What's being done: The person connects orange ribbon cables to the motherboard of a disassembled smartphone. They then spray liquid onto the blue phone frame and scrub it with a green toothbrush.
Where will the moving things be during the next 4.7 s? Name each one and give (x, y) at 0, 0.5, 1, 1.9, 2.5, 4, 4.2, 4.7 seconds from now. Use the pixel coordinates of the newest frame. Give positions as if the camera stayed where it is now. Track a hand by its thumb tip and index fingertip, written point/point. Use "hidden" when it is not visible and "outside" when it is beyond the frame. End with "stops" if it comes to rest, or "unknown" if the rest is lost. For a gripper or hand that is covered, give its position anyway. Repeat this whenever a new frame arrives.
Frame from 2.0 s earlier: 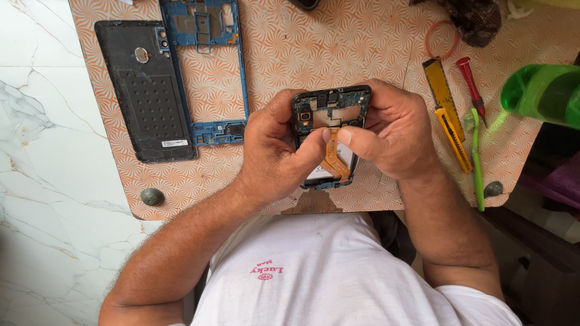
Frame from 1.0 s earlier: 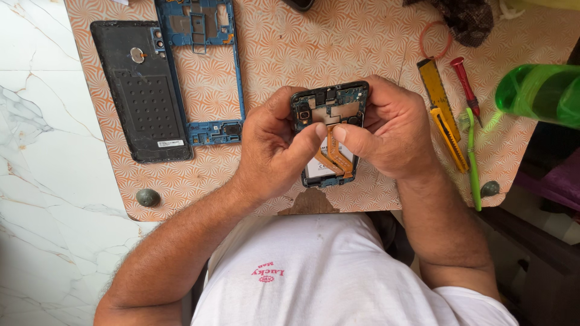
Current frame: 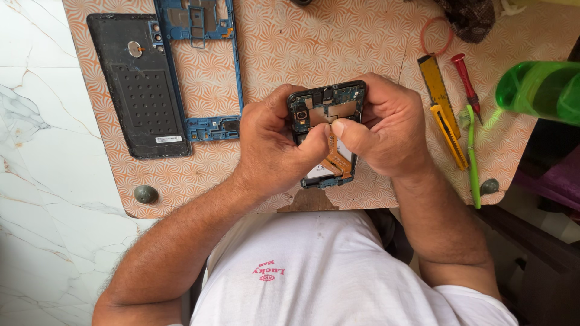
opened smartphone with orange ribbon cables: (326, 134) (323, 134) (326, 138) (344, 126) (319, 107) (331, 103) (334, 99) (330, 93)
left hand: (323, 127)/(318, 113) (322, 126)/(316, 110) (320, 128)/(320, 110) (331, 136)/(331, 98) (306, 113)/(298, 74) (325, 145)/(294, 49) (333, 158)/(297, 48) (328, 156)/(289, 49)
right hand: (339, 123)/(338, 103) (335, 124)/(336, 109) (337, 124)/(336, 111) (367, 125)/(363, 99) (346, 170)/(337, 148) (350, 169)/(341, 147) (355, 170)/(347, 144) (351, 180)/(343, 137)

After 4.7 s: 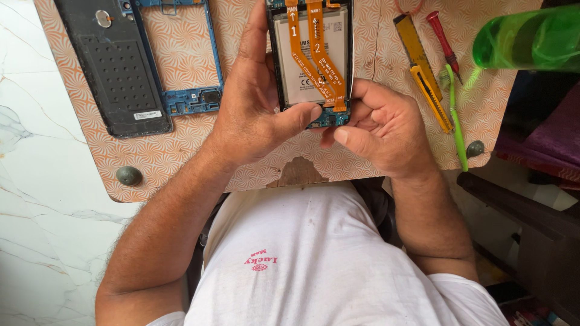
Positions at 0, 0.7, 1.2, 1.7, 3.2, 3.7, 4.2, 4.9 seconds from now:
right hand: (341, 134)/(328, 94) (346, 127)/(330, 90) (347, 123)/(332, 93) (349, 122)/(333, 95) (350, 120)/(341, 99) (351, 121)/(340, 100) (347, 113)/(339, 97) (350, 114)/(337, 94)

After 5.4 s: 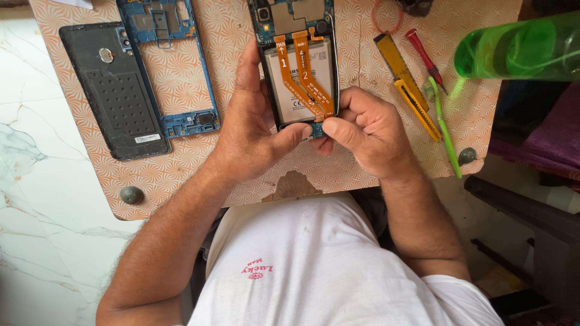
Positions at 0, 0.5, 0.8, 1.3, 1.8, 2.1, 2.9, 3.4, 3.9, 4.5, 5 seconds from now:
opened smartphone with orange ribbon cables: (296, 65) (308, 69) (314, 78) (309, 68) (302, 65) (293, 66) (318, 82) (325, 89) (322, 89) (319, 84) (316, 82)
left hand: (311, 131)/(258, 40) (310, 139)/(270, 37) (309, 144)/(280, 44) (312, 140)/(274, 39) (307, 123)/(277, 39) (292, 101)/(294, 58) (302, 101)/(313, 78) (308, 104)/(320, 84) (307, 106)/(318, 81) (302, 99)/(314, 77) (298, 97)/(310, 75)
right hand: (332, 123)/(325, 116) (330, 126)/(326, 106) (328, 97)/(333, 79) (341, 119)/(334, 87) (327, 121)/(322, 90) (321, 123)/(315, 88) (341, 88)/(336, 63) (378, 35)/(363, 52) (360, 63)/(346, 58) (350, 91)/(337, 64) (352, 99)/(335, 67)

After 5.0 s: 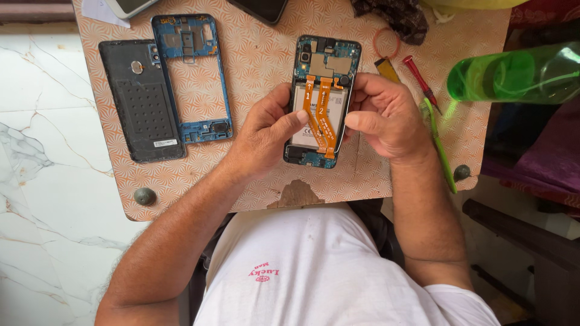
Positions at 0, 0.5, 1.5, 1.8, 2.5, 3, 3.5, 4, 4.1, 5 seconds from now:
opened smartphone with orange ribbon cables: (321, 101) (324, 97) (321, 97) (322, 98) (326, 102) (195, 53) (192, 67) (248, 81) (247, 81) (266, 94)
blue phone frame: (193, 80) (193, 80) (193, 80) (193, 80) (193, 80) (219, 140) (279, 108) (333, 113) (336, 113) (330, 120)
small SIM card tray: (188, 47) (188, 47) (188, 47) (188, 47) (188, 47) (226, 61) (259, 74) (327, 85) (330, 85) (331, 90)
left hand: (305, 114)/(316, 96) (304, 110)/(315, 91) (303, 111)/(312, 97) (302, 112)/(313, 95) (305, 120)/(310, 98) (170, 86)/(163, 54) (171, 93)/(165, 60) (249, 91)/(242, 74) (249, 91)/(242, 76) (260, 106)/(236, 99)
right hand: (352, 117)/(338, 90) (342, 126)/(330, 94) (340, 132)/(326, 94) (343, 133)/(328, 96) (350, 101)/(335, 92) (231, 114)/(237, 99) (300, 113)/(298, 89) (360, 128)/(360, 105) (363, 128)/(363, 105) (325, 111)/(330, 77)

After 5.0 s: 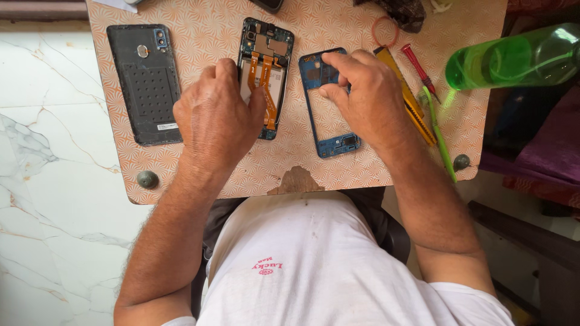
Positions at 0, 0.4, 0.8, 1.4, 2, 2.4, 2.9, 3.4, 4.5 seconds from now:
blue phone frame: (329, 103) (329, 103) (329, 103) (328, 104) (348, 100) (349, 103) (321, 102) (321, 103) (306, 81)
small SIM card tray: (328, 74) (320, 75) (223, 82) (218, 76) stops
green spray bottle: (511, 59) (511, 59) (511, 59) (511, 59) (511, 59) (511, 59) (511, 59) (506, 61) (406, 158)
left hand: (255, 89)/(231, 81) (248, 86)/(224, 80) (155, 49)/(152, 45) (310, 162)/(314, 145) (318, 123)/(311, 95) (333, 99)/(332, 87) (322, 97)/(348, 73) (302, 66)/(349, 65) (265, 50)/(334, 56)
right hand: (321, 94)/(325, 59) (315, 78)/(317, 66) (222, 76)/(221, 69) (350, 107)/(359, 85) (373, 110)/(380, 84) (374, 121)/(391, 96) (468, 113)/(509, 108) (526, 54)/outside (401, 191)/(441, 118)

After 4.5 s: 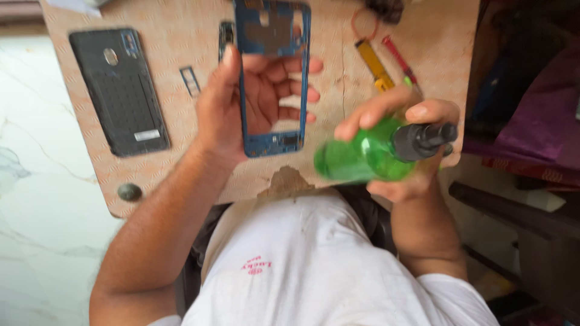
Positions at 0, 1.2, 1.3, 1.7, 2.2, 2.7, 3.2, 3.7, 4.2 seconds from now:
blue phone frame: (273, 77) (273, 90) (277, 95) (281, 104) (281, 104) (276, 96) (270, 75) (267, 71) (272, 73)
green spray bottle: (376, 151) (373, 138) (369, 125) (359, 125) (368, 126) (375, 137) (351, 176) (317, 176) (449, 140)
left hand: (224, 47)/(299, 50) (236, 53)/(306, 60) (246, 57)/(313, 60) (258, 57)/(316, 61) (260, 58)/(314, 61) (248, 54)/(310, 52) (235, 43)/(294, 35) (230, 38)/(291, 27) (230, 51)/(294, 43)
right hand: (373, 185)/(405, 110) (359, 169)/(424, 46) (337, 155)/(399, 55) (327, 142)/(358, 51) (337, 137)/(380, 53) (344, 150)/(383, 74) (330, 204)/(337, 132) (298, 205)/(293, 143) (423, 154)/(550, 93)

